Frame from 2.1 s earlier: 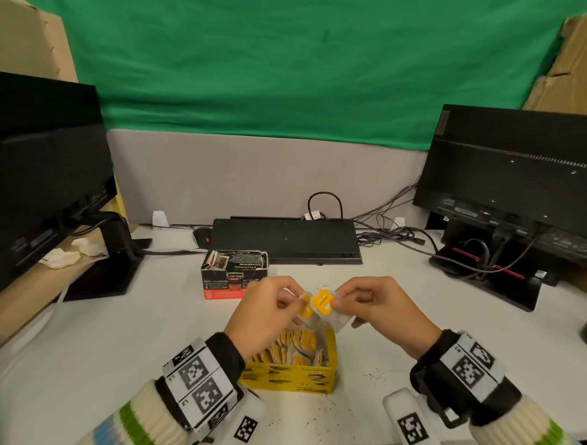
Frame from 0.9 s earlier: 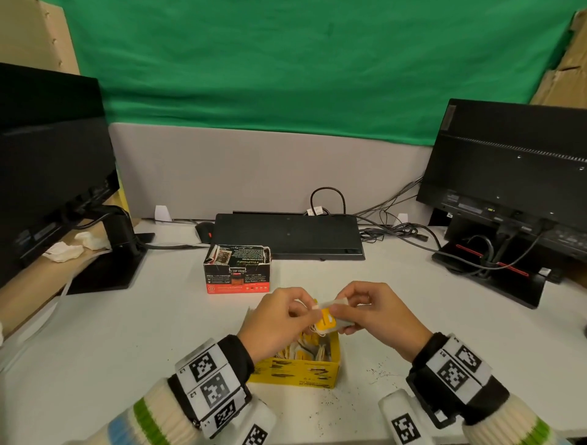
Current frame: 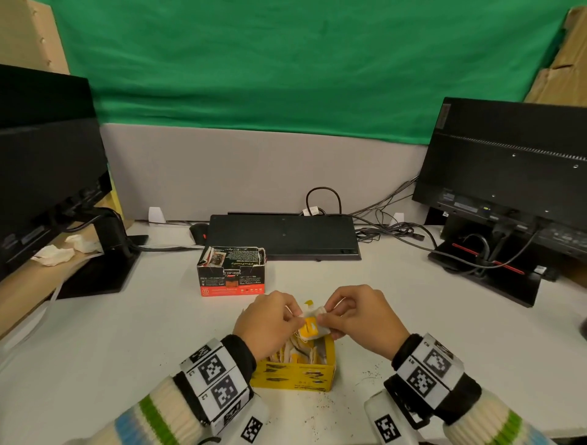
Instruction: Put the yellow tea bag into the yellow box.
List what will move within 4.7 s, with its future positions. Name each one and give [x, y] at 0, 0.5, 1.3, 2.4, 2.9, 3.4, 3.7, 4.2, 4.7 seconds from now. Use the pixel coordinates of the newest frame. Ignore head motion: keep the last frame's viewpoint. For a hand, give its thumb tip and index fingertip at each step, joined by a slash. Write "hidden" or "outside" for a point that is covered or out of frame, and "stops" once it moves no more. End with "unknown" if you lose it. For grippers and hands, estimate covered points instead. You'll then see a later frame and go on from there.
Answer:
yellow-tagged tea bag: [311, 326] [315, 341] [318, 334] [358, 308] [341, 312] [345, 311] [346, 312] [343, 309] [321, 333]
yellow tea box: [294, 362] [294, 362] [294, 362] [294, 362] [301, 360] [313, 358] [312, 356] [305, 356] [311, 361]
left hand: [307, 318]/[305, 318] [312, 325]/[307, 324] [312, 316]/[306, 323] [317, 333]/[333, 329] [318, 343]/[323, 334] [330, 342]/[331, 334] [332, 342]/[333, 334] [316, 341]/[335, 354] [304, 357]/[314, 359]
right hand: [319, 317]/[328, 313] [318, 337]/[316, 332] [328, 322]/[326, 322] [362, 301]/[366, 303] [347, 306]/[353, 308] [350, 301]/[351, 306] [350, 304]/[353, 307] [348, 312]/[347, 308] [325, 333]/[321, 336]

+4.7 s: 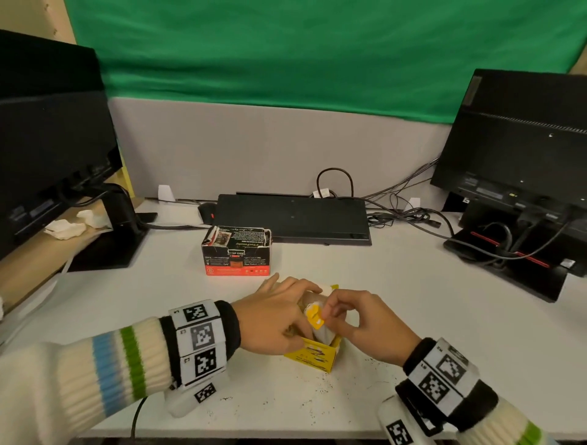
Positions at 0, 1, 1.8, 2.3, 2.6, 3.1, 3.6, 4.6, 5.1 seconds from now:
yellow tea box: [310, 346] [304, 343] [304, 345] [294, 330] [296, 330] [310, 336] [315, 332] [313, 323] [314, 323]
left hand: [304, 341]/[315, 344] [320, 327]/[307, 326] [319, 333]/[308, 327] [295, 272]/[300, 271] [257, 291]/[260, 275] [273, 321]/[276, 298] [278, 319]/[277, 294] [278, 313]/[276, 290] [278, 312]/[275, 291]
right hand: [327, 319]/[322, 322] [339, 344]/[331, 350] [321, 355]/[337, 361] [326, 351]/[339, 357] [338, 306]/[349, 311] [354, 324]/[343, 317] [362, 272]/[347, 284] [341, 305]/[338, 275] [348, 289]/[343, 287]

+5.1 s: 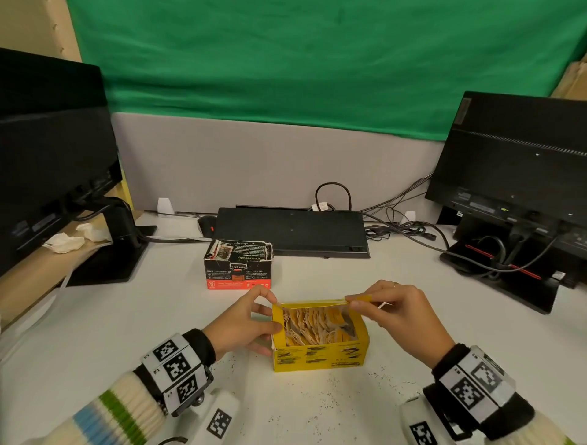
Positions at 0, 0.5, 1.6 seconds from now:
left hand: [282, 327]/[278, 305] [283, 326]/[279, 307] [305, 351]/[312, 339]
right hand: [353, 304]/[347, 301] [356, 323]/[366, 317] [347, 340]/[341, 324]

